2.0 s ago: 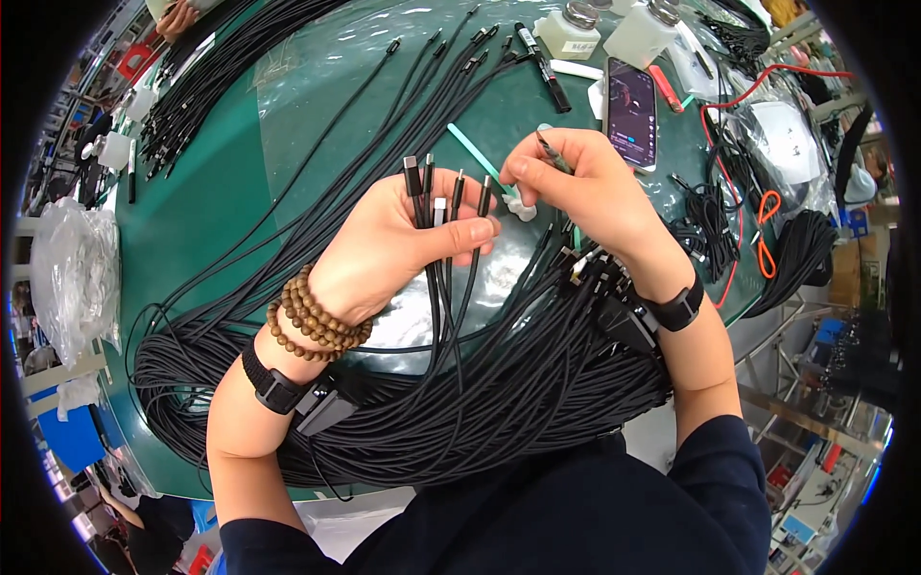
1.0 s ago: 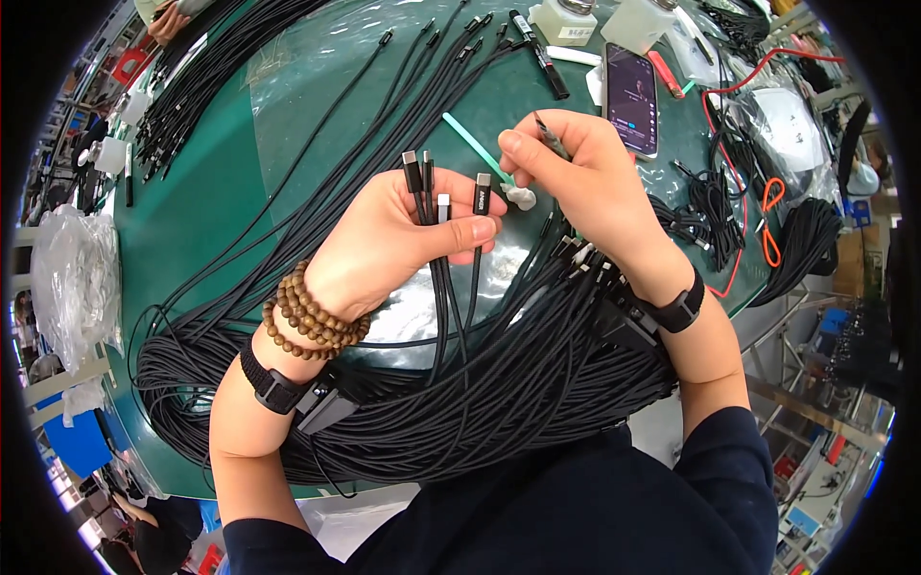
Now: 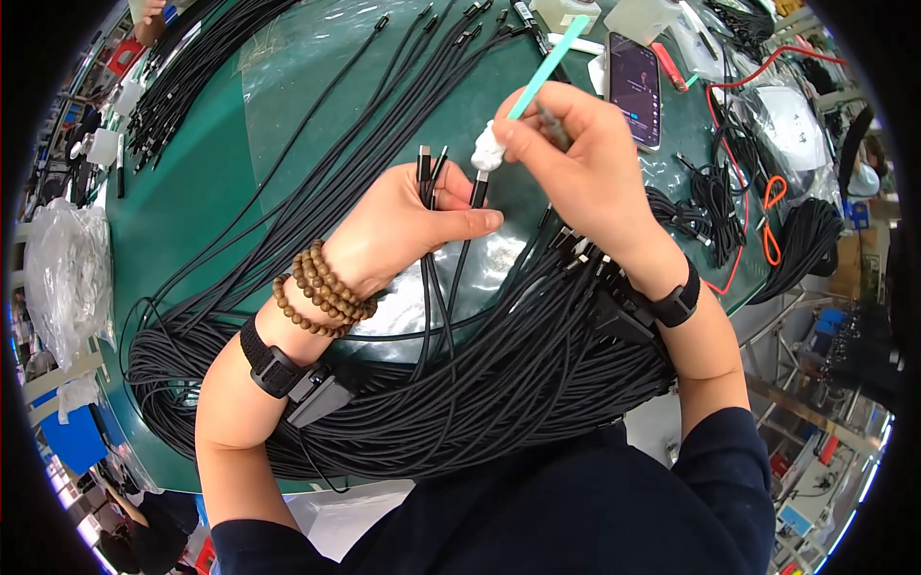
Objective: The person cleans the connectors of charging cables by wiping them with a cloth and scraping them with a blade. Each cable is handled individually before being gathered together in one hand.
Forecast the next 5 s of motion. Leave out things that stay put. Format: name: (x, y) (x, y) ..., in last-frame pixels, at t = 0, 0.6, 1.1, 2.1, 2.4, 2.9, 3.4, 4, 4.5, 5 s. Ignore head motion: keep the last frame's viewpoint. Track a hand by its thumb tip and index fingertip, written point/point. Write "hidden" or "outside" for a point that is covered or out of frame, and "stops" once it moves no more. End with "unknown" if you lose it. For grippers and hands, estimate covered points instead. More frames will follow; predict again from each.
teal stick with white swab tip: (528, 93) (516, 112) (528, 101) (516, 113) (530, 100) (495, 127) stops
small scraper blade: (553, 132) (533, 149) (551, 133) (532, 149) (551, 133) (519, 147) (486, 163) (551, 137) (497, 168) (516, 170)
right hand: (497, 135)/(498, 131) (500, 151)/(499, 148) (498, 150)/(499, 146) (501, 145)/(501, 141) (507, 139)/(509, 136) (516, 156)/(525, 157) (501, 165)/(511, 163) (528, 151)/(540, 162) (510, 173)/(499, 162) (531, 168)/(520, 160)

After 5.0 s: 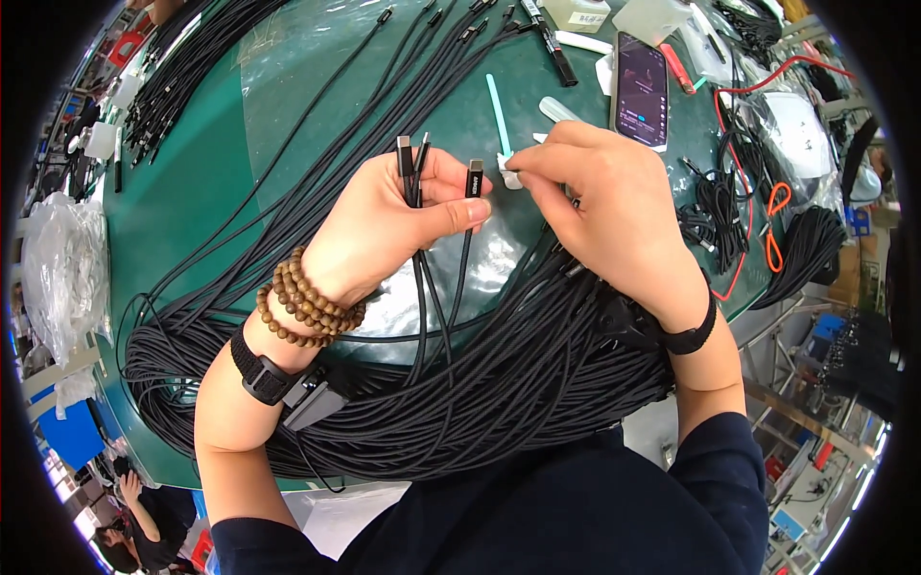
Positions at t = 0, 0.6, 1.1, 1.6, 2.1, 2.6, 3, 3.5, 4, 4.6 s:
bunch of black charging cables: (420, 216) (417, 216) (418, 218) (401, 206) (423, 211) (422, 215) (429, 217) (430, 223) stops
teal stick with white swab tip: (502, 131) (502, 131) (502, 131) (575, 11) outside (556, 56) (574, 96) (538, 103) (548, 106) (534, 112)
small scraper blade: (521, 172) (491, 174) (488, 183) hidden hidden hidden (577, 118) (550, 133) (559, 133) (543, 137)
left hand: (486, 212)/(478, 197) (485, 213)/(464, 198) (485, 213)/(471, 199) (461, 185)/(466, 172) (472, 194)/(476, 198) (475, 216)/(480, 206) (485, 220)/(485, 209) (486, 225)/(486, 211) stops
right hand: (537, 171)/(526, 163) (509, 175)/(515, 177) (506, 181)/(512, 184) (533, 33)/(538, 40) outside (520, 72)/(537, 95) (513, 134)/(521, 142) (499, 138)/(509, 138) (517, 144)/(529, 144) (507, 147)/(519, 150)

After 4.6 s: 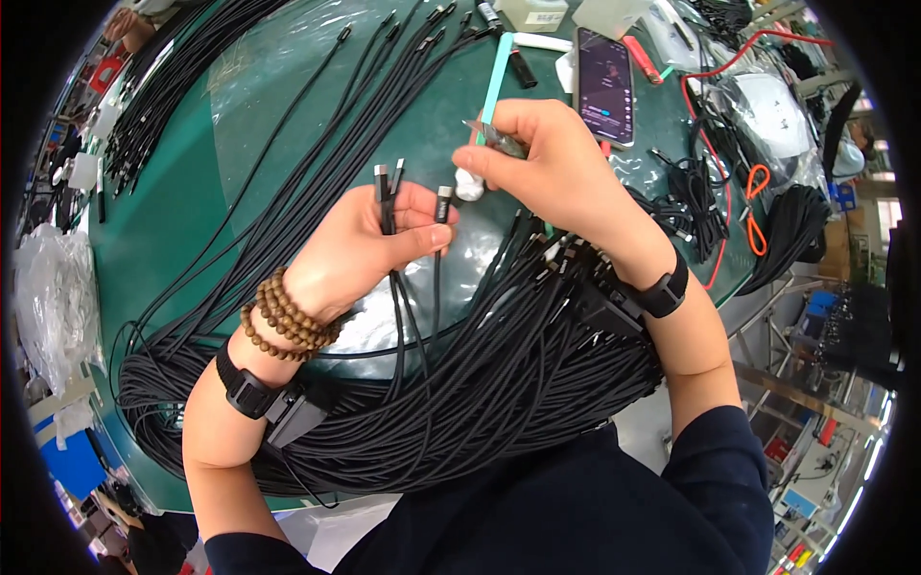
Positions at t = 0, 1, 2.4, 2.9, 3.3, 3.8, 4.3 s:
teal stick with white swab tip: (488, 115) (493, 103) (488, 101) (487, 105) (468, 113) (501, 109) (480, 139)
small scraper blade: (499, 139) (504, 134) (496, 130) (499, 135) (476, 143) (512, 139) (496, 163)
right hand: (463, 153)/(477, 155) (462, 145)/(473, 147) (443, 171)/(447, 167) (462, 142)/(478, 144) (441, 176)/(456, 179) (468, 151)/(476, 147) (481, 167)/(498, 160)

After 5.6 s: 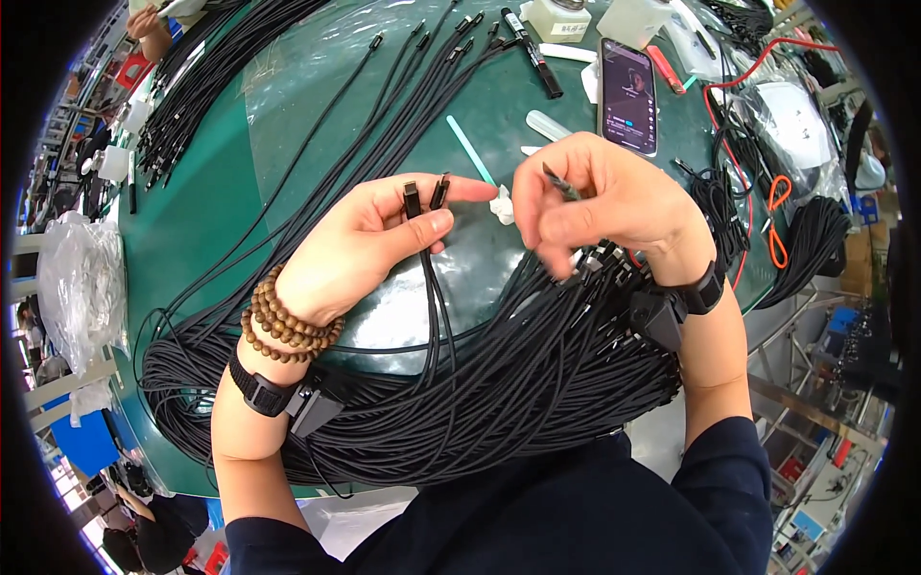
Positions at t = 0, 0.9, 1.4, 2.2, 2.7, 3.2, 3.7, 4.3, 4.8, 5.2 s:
teal stick with white swab tip: (476, 162) (476, 162) (476, 162) (484, 154) (513, 104) (516, 114) (498, 122) (509, 117) (516, 111) (507, 119)
small scraper blade: (563, 185) (530, 178) (495, 156) (494, 173) (522, 132) (528, 137) (508, 144) (520, 134) (526, 131) (520, 142)
left hand: (462, 222)/(480, 202) (476, 235)/(451, 218) (472, 223)/(444, 217) (462, 217)/(464, 202) (466, 228)/(461, 219) (468, 229)/(453, 228) (469, 233)/(453, 231) (470, 234)/(445, 232) (468, 230)/(474, 221) (467, 228)/(477, 221)
right hand: (536, 239)/(536, 227) (498, 170)/(496, 189) (500, 167)/(496, 181) (481, 176)/(501, 178) (482, 148)/(485, 143) (484, 155)/(488, 150) (483, 155)/(491, 155) (489, 148)/(493, 151) (483, 159)/(486, 157) (485, 151)/(488, 152)

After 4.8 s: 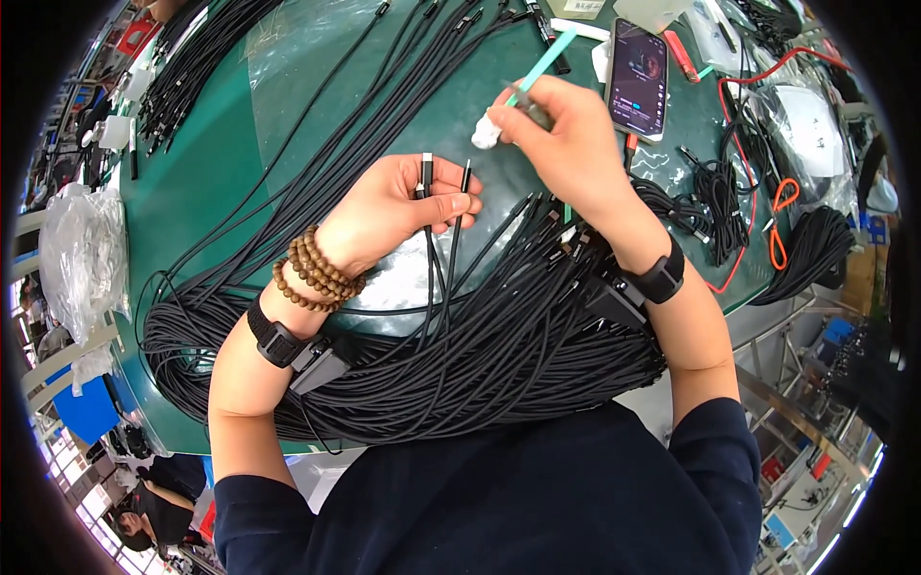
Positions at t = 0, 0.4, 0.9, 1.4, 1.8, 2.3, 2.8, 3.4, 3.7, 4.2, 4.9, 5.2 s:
bunch of black charging cables: (433, 208) (433, 208) (432, 210) (432, 210) (435, 210) (434, 211) (429, 214) (450, 233) (440, 231) (429, 255) (447, 231) (445, 229)
teal stick with white swab tip: (524, 88) (514, 95) (510, 94) (517, 103) (540, 87) (524, 87) (499, 101) (499, 101) (499, 101) (499, 101) (509, 81) (546, 94)
small scraper blade: (532, 108) (526, 118) (520, 116) (526, 122) (549, 102) (529, 107) (519, 136) (536, 125) (538, 123) (543, 148) (525, 107) (559, 130)
left hand: (468, 201)/(475, 192) (467, 199)/(477, 192) (465, 200)/(481, 193) (466, 201)/(482, 195) (473, 207)/(468, 199) (481, 209)/(442, 200) (472, 201)/(471, 178) (484, 209)/(498, 192) (478, 213)/(475, 207) (470, 215)/(496, 193) (460, 208)/(476, 194) (476, 203)/(477, 193)
right hand: (487, 132)/(490, 130) (490, 126)/(492, 126) (490, 126)/(495, 126) (497, 137)/(502, 135) (505, 121)/(506, 121) (501, 122)/(514, 121) (482, 140)/(483, 145) (480, 134)/(485, 144) (487, 125)/(486, 145) (488, 156)/(489, 174) (484, 124)/(494, 126) (508, 122)/(510, 123)

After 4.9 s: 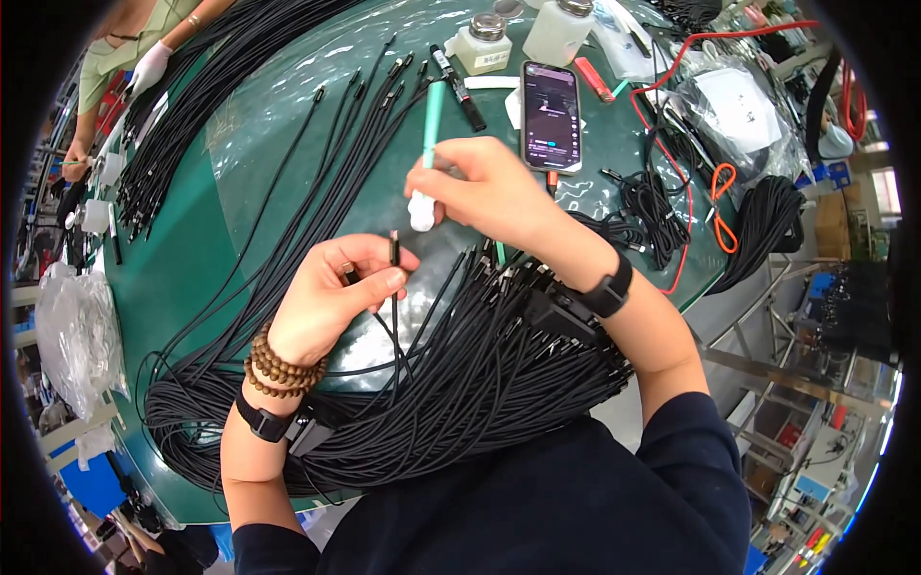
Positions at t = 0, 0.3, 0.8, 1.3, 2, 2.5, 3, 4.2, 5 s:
bunch of black charging cables: (394, 295) (395, 292) (392, 299) (390, 305) (393, 304) (395, 305) (390, 305) (384, 315) (395, 295)
teal stick with white swab tip: (429, 152) (455, 163) (441, 160) (469, 154) (453, 164) (434, 185) (424, 168) stops
small scraper blade: (448, 171) (473, 190) (458, 188) (484, 176) (468, 185) (471, 190) (469, 192) (475, 179) (542, 158)
white wiping cloth: hidden hidden hidden hidden hidden hidden (412, 192) (429, 228) (536, 226)
left hand: (401, 274)/(414, 259) (416, 266)/(417, 257) (417, 275)/(416, 265) (416, 276)/(415, 265) (416, 272)/(425, 256) (418, 272)/(426, 257) (420, 276)/(421, 257) (414, 288)/(405, 283) (397, 256)/(427, 242)
right hand: (413, 195)/(424, 194) (428, 194)/(432, 192) (430, 196)/(439, 194) (446, 198)/(456, 199) (436, 199)/(445, 200) (465, 198)/(474, 187) (433, 212)/(431, 202) (427, 198)/(429, 207) (520, 172)/(534, 167)

